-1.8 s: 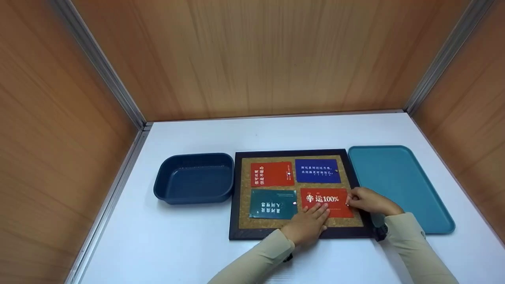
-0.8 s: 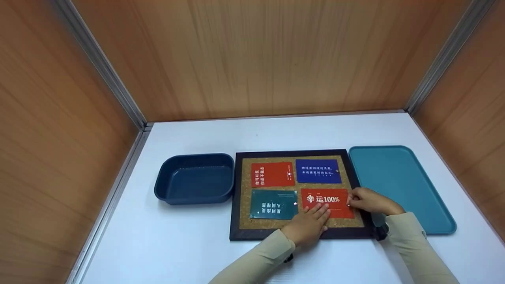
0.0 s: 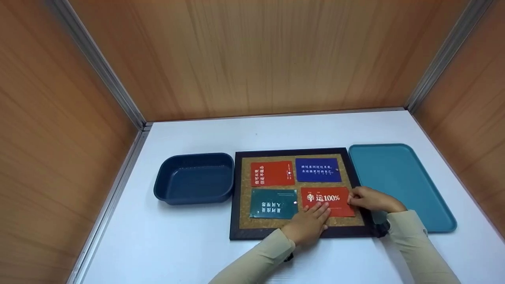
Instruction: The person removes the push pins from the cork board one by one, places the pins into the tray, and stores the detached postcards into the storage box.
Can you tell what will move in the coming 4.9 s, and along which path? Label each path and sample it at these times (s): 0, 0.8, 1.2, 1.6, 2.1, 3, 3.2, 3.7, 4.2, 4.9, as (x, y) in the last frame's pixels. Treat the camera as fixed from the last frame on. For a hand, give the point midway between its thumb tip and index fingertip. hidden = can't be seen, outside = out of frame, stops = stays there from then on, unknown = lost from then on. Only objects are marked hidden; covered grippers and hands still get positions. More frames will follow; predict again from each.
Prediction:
small metal push pin: (349, 202) (349, 199) (353, 193) (360, 188) (368, 184) (381, 182) (384, 182) (387, 181) (390, 183) (391, 183)
right hand: (345, 204) (346, 198) (351, 193) (359, 188) (365, 183) (380, 181) (382, 181) (386, 181) (389, 183) (390, 185)

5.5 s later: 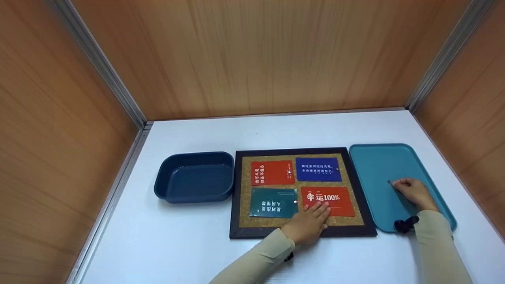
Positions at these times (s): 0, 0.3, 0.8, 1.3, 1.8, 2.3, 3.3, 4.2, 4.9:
right hand: (390, 184) (390, 185) (390, 183) (384, 179) (371, 176) (360, 179) (352, 185) (351, 185) (348, 186)

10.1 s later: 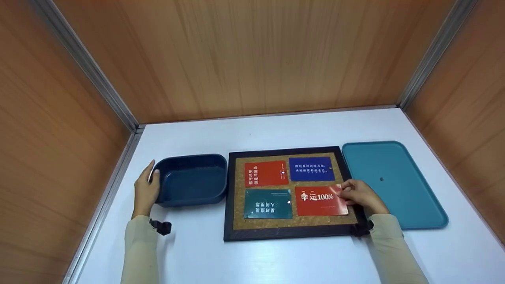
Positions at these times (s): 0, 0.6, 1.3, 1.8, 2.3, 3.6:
red postcard printed 幸运100%: (321, 200) (321, 200) (321, 200) (321, 201) (321, 201) (320, 190)
left hand: (152, 165) (148, 173) (147, 178) stops
right hand: (335, 192) (334, 192) (335, 192) (334, 191) (336, 192) (335, 180)

